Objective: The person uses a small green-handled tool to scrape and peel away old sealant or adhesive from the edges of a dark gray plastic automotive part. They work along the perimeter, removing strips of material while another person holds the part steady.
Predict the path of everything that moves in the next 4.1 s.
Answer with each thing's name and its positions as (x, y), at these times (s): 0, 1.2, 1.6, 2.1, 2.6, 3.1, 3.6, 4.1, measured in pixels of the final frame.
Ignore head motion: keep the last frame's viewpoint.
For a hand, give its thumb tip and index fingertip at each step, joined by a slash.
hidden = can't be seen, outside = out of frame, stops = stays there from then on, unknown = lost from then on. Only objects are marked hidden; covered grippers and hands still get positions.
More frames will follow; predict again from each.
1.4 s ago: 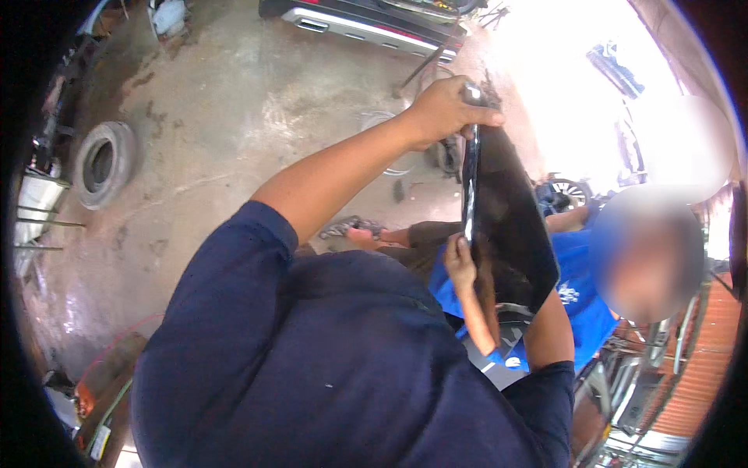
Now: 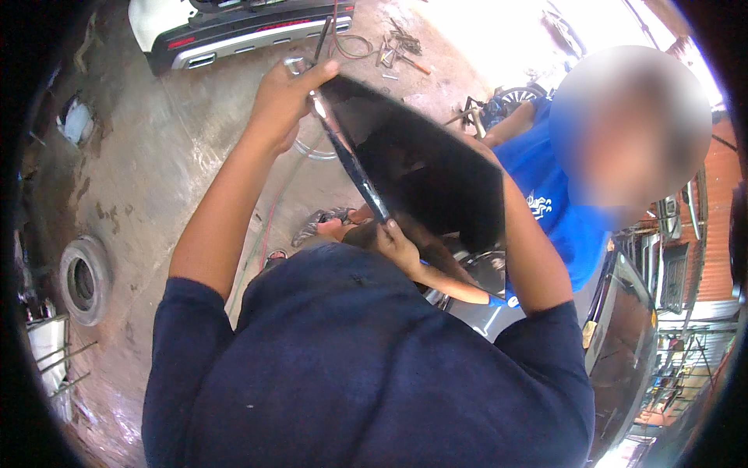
dark gray triangular car window panel: (421, 170) (340, 256) (347, 266) (346, 274) (359, 270) (362, 278) (360, 280) (351, 275)
small green-handled knife: hidden (372, 255) (380, 247) (378, 250) (385, 252) (380, 308) (367, 313) (360, 310)
left hand: (333, 62)/(320, 67) (311, 293)/(329, 270) (326, 291)/(327, 280) (336, 279)/(331, 272) (331, 299)/(334, 291) (334, 303)/(330, 296) (340, 309)/(334, 303) (335, 304)/(328, 299)
right hand: (441, 137)/(429, 153) (348, 279)/(344, 281) (352, 266)/(354, 271) (353, 268)/(354, 272) (381, 265)/(371, 268) (391, 309)/(388, 305) (380, 314)/(376, 306) (370, 312)/(372, 303)

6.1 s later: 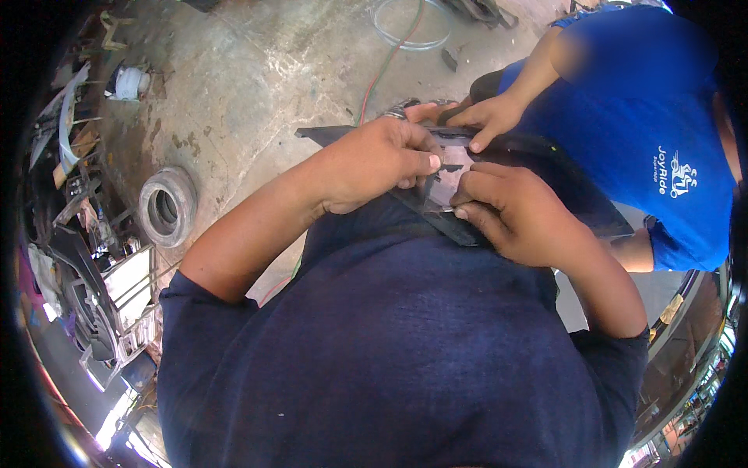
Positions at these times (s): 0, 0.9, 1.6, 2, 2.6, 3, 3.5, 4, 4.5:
dark gray triangular car window panel: (467, 164) (467, 129) (455, 140) (483, 118) (511, 49) (483, 45) (459, 45) (462, 83) (434, 105)
small green-handled knife: (449, 209) (438, 173) (476, 142) (528, 125) (634, 125) (630, 122) (620, 178) (566, 181) (497, 131)
short black sealant scrap: (450, 167) (409, 74) hidden hidden hidden hidden hidden hidden hidden
long black sealant strip: hidden hidden (385, 95) (406, 60) hidden hidden hidden (393, 29) (375, 68)
left hand: (443, 166)/(442, 172) (392, 79)/(398, 85) (323, 89)/(320, 76) (352, 67)/(342, 34) outside outside outside (322, 47)/outside (272, 90)/(276, 63)
right hand: (463, 214)/(463, 204) (456, 177)/(457, 167) (483, 145)/(475, 146) (523, 143)/(507, 134) (603, 130)/(608, 115) (599, 126)/(598, 106) (589, 189)/(590, 163) (540, 215)/(529, 167) (479, 150)/(469, 123)

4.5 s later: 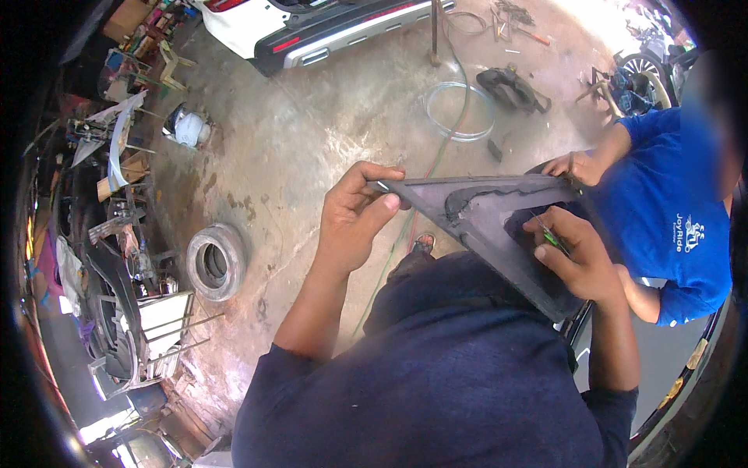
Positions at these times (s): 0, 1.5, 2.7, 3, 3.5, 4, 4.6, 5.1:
dark gray triangular car window panel: (514, 225) (525, 208) (516, 214) (518, 219) (516, 218) (512, 219) (514, 223) (508, 227)
small green-handled knife: (552, 239) (461, 248) (441, 243) (446, 252) (443, 248) (440, 255) (438, 243) (438, 244)
long black sealant strip: (473, 192) (464, 199) (455, 204) (455, 210) (455, 208) (450, 216) (453, 210) (449, 218)
left hand: (393, 199)/(396, 175) (446, 206)/(465, 176) (442, 188)/(477, 174) (444, 197)/(480, 182) (442, 194)/(477, 176) (434, 208)/(471, 188) (430, 199)/(459, 191) (430, 207)/(461, 205)
right hand: (539, 254)/(533, 233) (487, 267)/(476, 249) (465, 268)/(453, 245) (467, 276)/(456, 255) (466, 272)/(454, 251) (459, 285)/(450, 258) (459, 268)/(453, 250) (458, 266)/(451, 251)

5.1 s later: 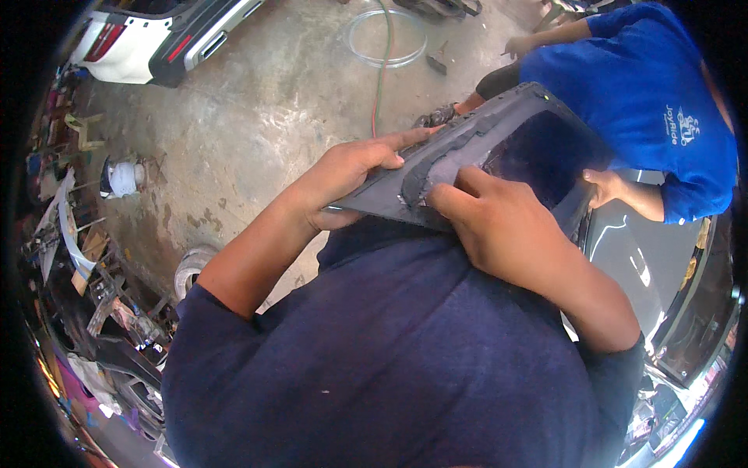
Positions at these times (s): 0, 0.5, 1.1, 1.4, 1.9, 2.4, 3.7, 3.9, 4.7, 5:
dark gray triangular car window panel: (500, 156) (496, 160) (498, 159) (499, 150) (506, 152) (491, 142) (514, 144) (518, 134) (515, 142) (513, 148)
small green-handled knife: (425, 201) (423, 197) (444, 205) (434, 197) (438, 196) (470, 178) (428, 188) (457, 158) (441, 169) (419, 192)
long black sealant strip: (427, 164) (424, 166) (435, 170) (428, 166) (433, 167) (435, 158) (438, 146) (436, 150) (430, 154) (428, 156)
left hand: (400, 162)/(433, 142) (398, 163)/(430, 150) (407, 172)/(435, 156) (404, 167)/(430, 152) (409, 162)/(435, 151) (411, 176)/(426, 142) (411, 174)/(404, 160) (409, 169)/(404, 159) (404, 166)/(398, 160) (403, 166)/(397, 162)
right hand: (457, 220)/(443, 205) (447, 211)/(438, 199) (473, 219)/(462, 205) (462, 209)/(451, 195) (468, 206)/(460, 192) (491, 183)/(476, 171) (468, 199)/(448, 185) (487, 178)/(481, 165) (478, 184)/(454, 168) (465, 203)/(439, 190)

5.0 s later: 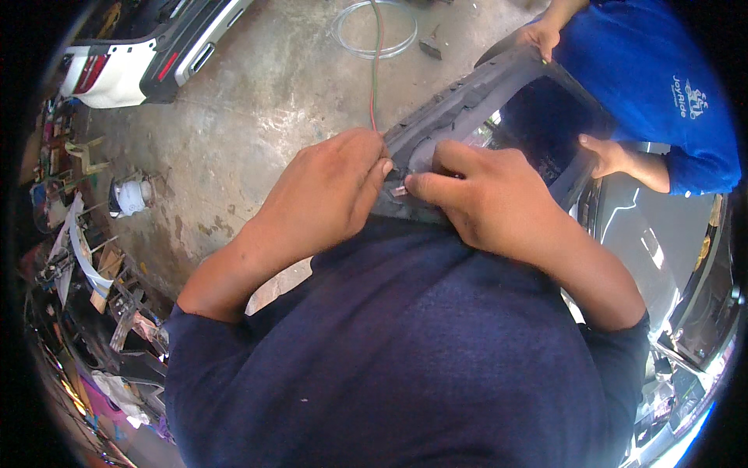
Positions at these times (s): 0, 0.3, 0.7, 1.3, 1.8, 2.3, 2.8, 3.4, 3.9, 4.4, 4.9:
dark gray triangular car window panel: (497, 135) (498, 128) (498, 130) (498, 144) (499, 140) (505, 131) (500, 138) (502, 140) (506, 147) (519, 151) (515, 147)
small green-handled knife: (401, 191) (416, 175) (412, 180) (395, 199) (400, 193) (416, 176) (427, 184) (400, 188) (403, 198) (420, 189) (432, 182)
long black sealant strip: (406, 152) (405, 153) (404, 151) (403, 161) (404, 157) (404, 159) (400, 168) (399, 161) (408, 167) (422, 163) (420, 162)
left hand: (379, 166)/(374, 162) (378, 168)/(373, 161) (379, 166)/(374, 160) (375, 173)/(372, 169) (379, 170)/(375, 163) (380, 168)/(374, 165) (411, 213)/(376, 168) (375, 195)/(369, 177) (384, 183)/(377, 176) (400, 176)/(393, 171) (395, 167)/(386, 167)
right hand: (451, 197)/(421, 186) (461, 183)/(432, 173) (461, 190)/(432, 176) (437, 206)/(424, 194) (448, 197)/(420, 186) (454, 182)/(433, 171) (464, 187)/(441, 177) (437, 195)/(422, 181) (440, 210)/(421, 192) (456, 212)/(438, 195) (462, 201)/(449, 185)

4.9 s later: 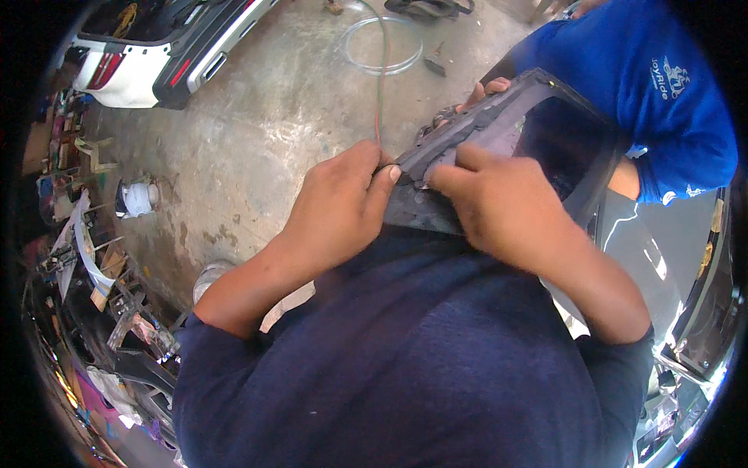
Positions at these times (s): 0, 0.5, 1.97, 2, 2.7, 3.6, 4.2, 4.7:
dark gray triangular car window panel: (507, 150) (503, 151) (497, 154) (498, 156) (507, 153) (499, 155) stops
small green-handled knife: (427, 186) (424, 187) (440, 199) (443, 200) (463, 200) (432, 196) (429, 207) (447, 208)
long black sealant strip: (415, 166) (409, 173) (404, 186) (404, 186) (418, 187) (417, 182) (410, 182) (409, 180)
left hand: (391, 171)/(383, 171) (385, 171)/(376, 174) (379, 176)/(366, 180) (380, 177)/(367, 180) (388, 213)/(393, 192) (403, 186)/(398, 187) (395, 178)/(389, 184) (395, 175)/(389, 185)
right hand: (456, 204)/(444, 189) (458, 198)/(446, 183) (462, 207)/(448, 193) (464, 208)/(449, 196) (482, 209)/(450, 186) (480, 207)/(445, 191) (478, 216)/(446, 201) (486, 214)/(450, 200)

